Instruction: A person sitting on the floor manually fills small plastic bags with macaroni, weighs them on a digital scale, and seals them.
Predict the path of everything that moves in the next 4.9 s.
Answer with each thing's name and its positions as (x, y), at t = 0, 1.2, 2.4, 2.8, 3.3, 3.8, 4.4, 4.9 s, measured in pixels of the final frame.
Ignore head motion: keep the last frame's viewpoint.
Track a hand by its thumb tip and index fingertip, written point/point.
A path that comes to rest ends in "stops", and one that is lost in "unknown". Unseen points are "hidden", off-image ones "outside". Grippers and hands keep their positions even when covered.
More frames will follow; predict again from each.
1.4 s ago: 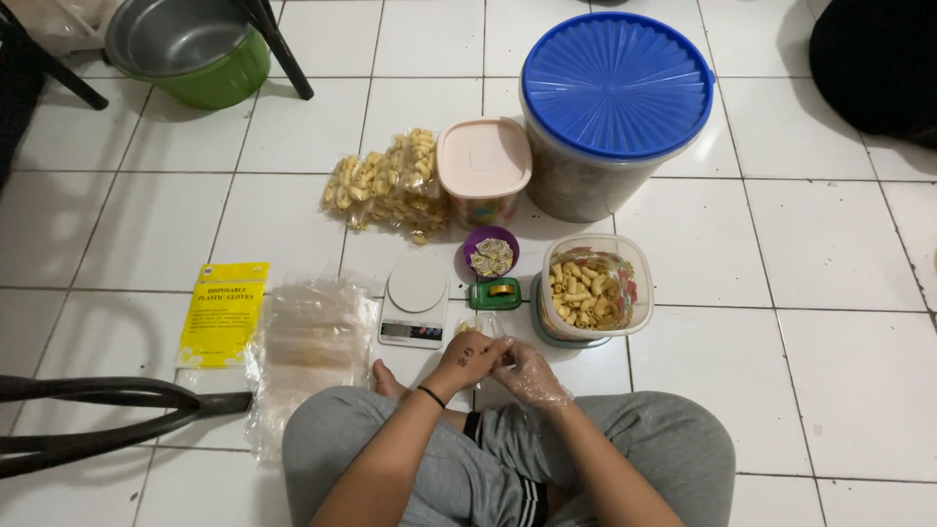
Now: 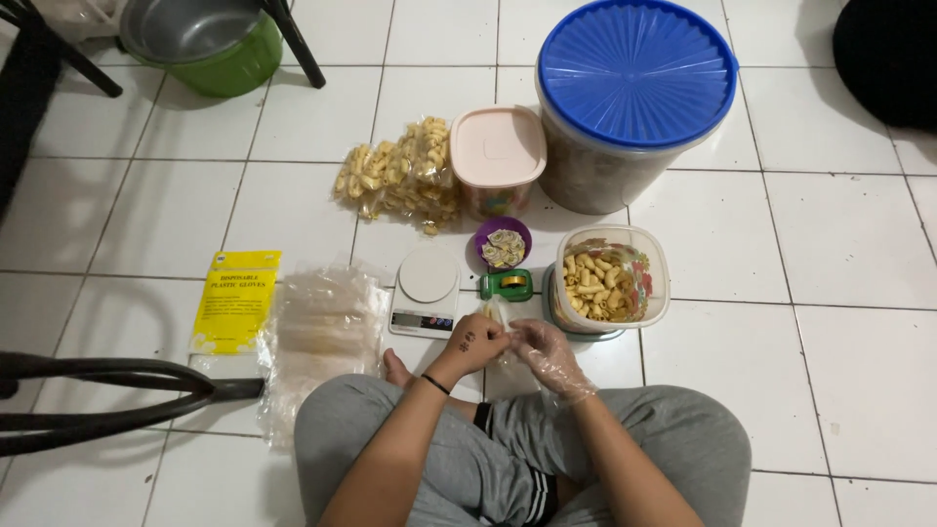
small clear plastic bag of macaroni: (502, 340) (504, 334) (476, 318) (417, 295) (425, 296) (428, 298) (439, 289) (464, 294)
small silica gel sachet: hidden hidden hidden hidden hidden hidden (487, 242) (504, 277)
left hand: (509, 335)/(493, 351) (498, 335)/(480, 346) (436, 272)/(451, 294) (366, 258)/(393, 284) (376, 259)/(394, 278) (381, 256)/(397, 273) (391, 258)/(413, 275) (420, 261)/(434, 280)
right hand: (513, 345)/(510, 326) (519, 347)/(517, 336) (507, 314)/(507, 317) (504, 296)/(508, 289) (488, 254)/(503, 251) (499, 253)/(504, 251) (489, 250)/(486, 249) (516, 292)/(520, 282)

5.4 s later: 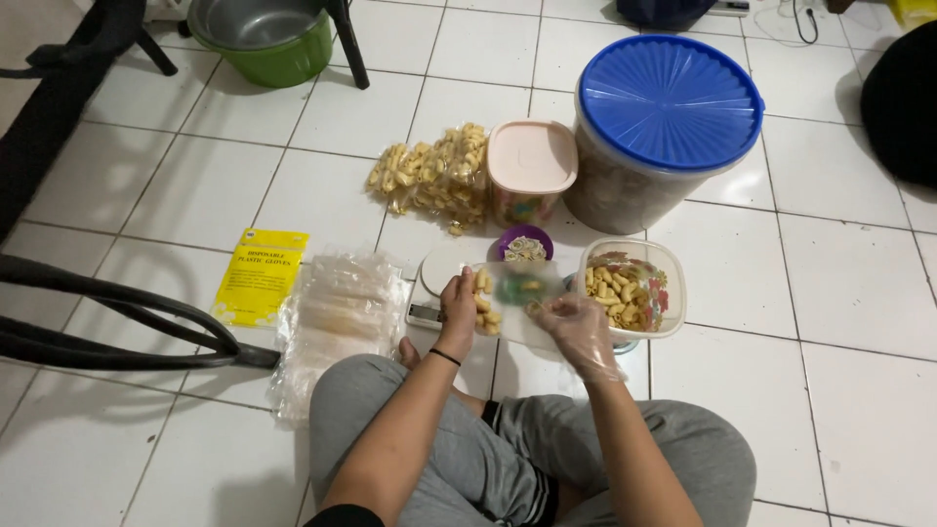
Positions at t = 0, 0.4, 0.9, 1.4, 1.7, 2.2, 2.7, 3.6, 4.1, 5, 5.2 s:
small clear plastic bag of macaroni: (509, 300) (514, 304) (512, 302) (512, 303) (508, 303) (495, 292) (480, 286) (531, 310) (539, 323) (536, 292) (536, 306)
small silica gel sachet: (536, 309) (510, 304) (509, 295) (503, 292) (502, 294) hidden hidden hidden hidden hidden (528, 337)
left hand: (469, 267)/(477, 291) (506, 276)/(504, 290) (497, 265)/(506, 290) (489, 265)/(505, 281) (492, 265)/(506, 285) (452, 271)/(471, 280) (435, 268)/(450, 270) (511, 285)/(515, 281) (512, 296)/(512, 319) (507, 273)/(518, 295) (503, 276)/(506, 300)
right hand: (530, 315)/(540, 313) (509, 314)/(519, 313) (521, 300)/(523, 298) (517, 297)/(517, 292) (510, 302)/(517, 299) (530, 275)/(532, 272) (534, 266)/(536, 260) (559, 297)/(557, 300) (596, 297)/(594, 304) (546, 317)/(568, 295) (553, 321)/(556, 321)

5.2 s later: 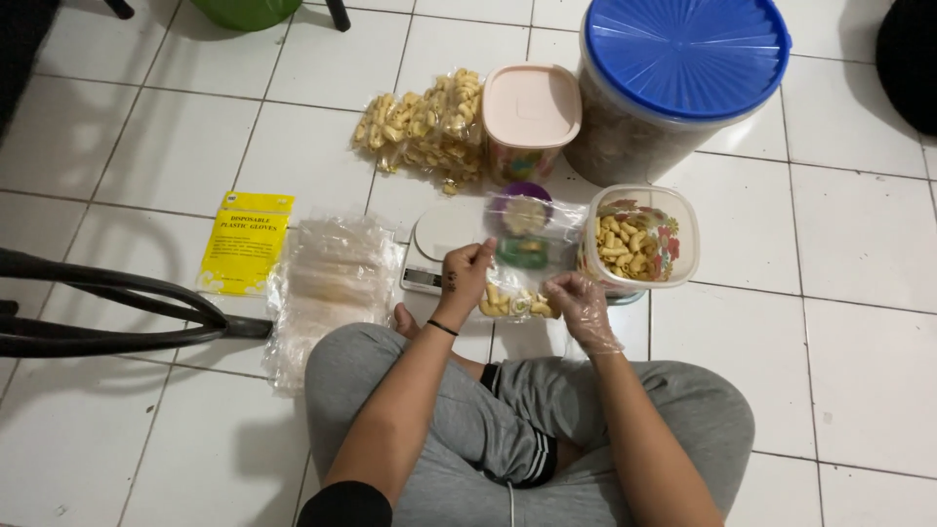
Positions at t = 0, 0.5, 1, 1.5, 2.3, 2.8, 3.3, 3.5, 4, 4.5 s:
small clear plastic bag of macaroni: (527, 272) (524, 288) (536, 304) (531, 315) (525, 298) (530, 299) (528, 295) (518, 303) (519, 317) (522, 299)
small silica gel sachet: (520, 305) (528, 316) (536, 328) (516, 340) hidden hidden hidden hidden hidden hidden
left hand: (492, 243)/(496, 267) (502, 262)/(508, 268) (516, 315)/(520, 310) (508, 322)/(509, 320) (504, 274)/(517, 267) (497, 281)/(513, 271) (505, 283)/(509, 269) (503, 289)/(510, 273) (512, 300)/(518, 295) (500, 268)/(510, 274)
right hand: (545, 287)/(547, 287) (548, 290)/(545, 288) (581, 275)/(578, 277) (593, 274)/(591, 275) (566, 290)/(565, 279) (563, 291)/(561, 275) (563, 288)/(564, 271) (539, 311)/(547, 282) (531, 314)/(534, 308) (553, 295)/(555, 285)

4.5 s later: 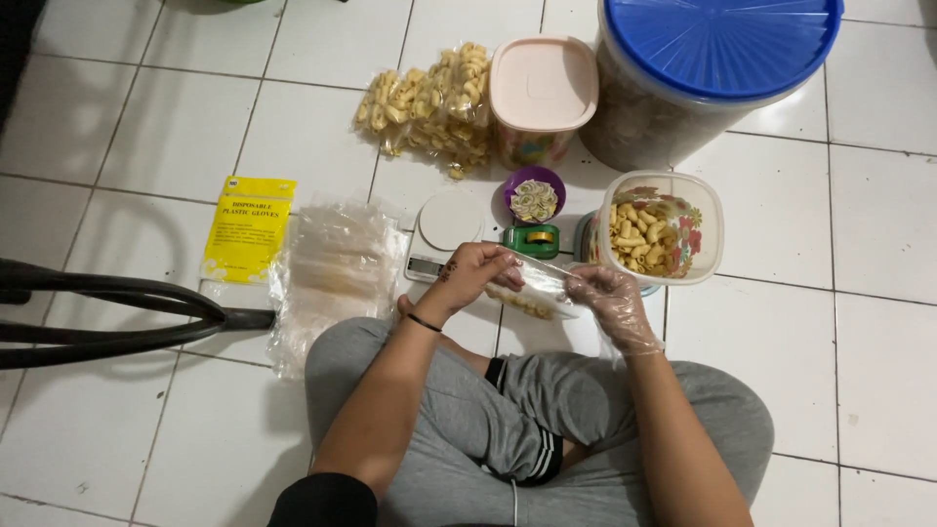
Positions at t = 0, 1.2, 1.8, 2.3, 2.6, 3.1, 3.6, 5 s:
small clear plastic bag of macaroni: (533, 288) (536, 300) (532, 291) (536, 290) (536, 298) (536, 309) (538, 285) (525, 310)
left hand: (509, 256)/(520, 262) (519, 284)/(525, 276) (506, 266)/(517, 256) (510, 272)/(517, 263) (517, 286)/(523, 270) (525, 298)/(533, 291) (507, 262)/(518, 253) (512, 284)/(521, 279)
right hand: (566, 285)/(569, 274) (567, 286)/(571, 276) (570, 284)/(567, 273) (570, 288)/(571, 274) (556, 304)/(557, 280) (545, 306)/(545, 295) (571, 281)/(567, 276) (560, 295)/(556, 291)

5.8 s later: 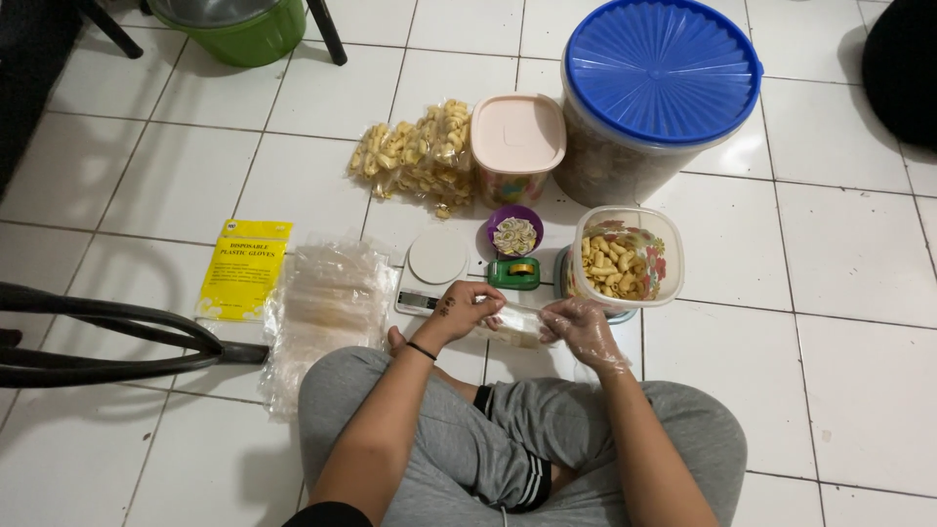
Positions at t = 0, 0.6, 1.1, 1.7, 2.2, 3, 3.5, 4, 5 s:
small clear plastic bag of macaroni: (517, 326) (514, 322) (516, 322) (517, 305) (515, 311) (511, 340) (513, 326) (508, 332) (505, 334)
left hand: (497, 306)/(504, 302) (488, 302)/(499, 294) (493, 299)/(496, 290) (494, 293)/(498, 281) (492, 296)/(497, 289) (498, 326)/(502, 325) (493, 286)/(489, 278) (495, 276)/(499, 274) (483, 280)/(486, 287)
right hand: (538, 323)/(536, 317) (544, 320)/(539, 306) (543, 310)/(544, 304) (543, 301)/(548, 287) (541, 305)/(543, 300) (529, 335)/(526, 324) (530, 317)/(529, 308) (521, 310)/(513, 283) (513, 311)/(507, 292)

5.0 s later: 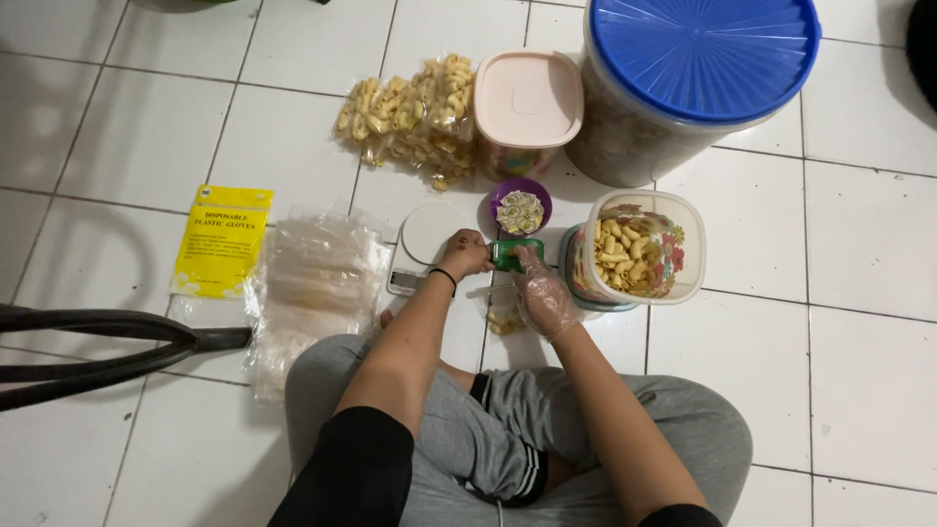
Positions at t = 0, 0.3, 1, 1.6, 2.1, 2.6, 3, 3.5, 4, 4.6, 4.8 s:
small clear plastic bag of macaroni: (507, 312) (509, 315) (510, 318) (522, 287) (523, 282) (523, 281) (529, 292) (528, 290) (532, 290) (537, 301) (538, 303)
left hand: (484, 251)/(487, 258) (485, 250)/(487, 258) (483, 253)/(488, 255) (508, 263)/(511, 260) (524, 277)/(527, 279) (527, 273)/(528, 285) (524, 275)/(526, 286) (526, 278)/(525, 281) (530, 273)/(506, 282) (526, 284)/(529, 280) (523, 289)/(525, 285)
right hand: (515, 288)/(510, 267) (517, 286)/(519, 281) (519, 288)/(525, 284) (528, 286)/(527, 274) (529, 285)/(527, 276) (534, 284)/(534, 271) (530, 286)/(528, 273) (532, 282)/(535, 270) (533, 281)/(540, 266) (529, 292)/(538, 276) (534, 296)/(540, 281)

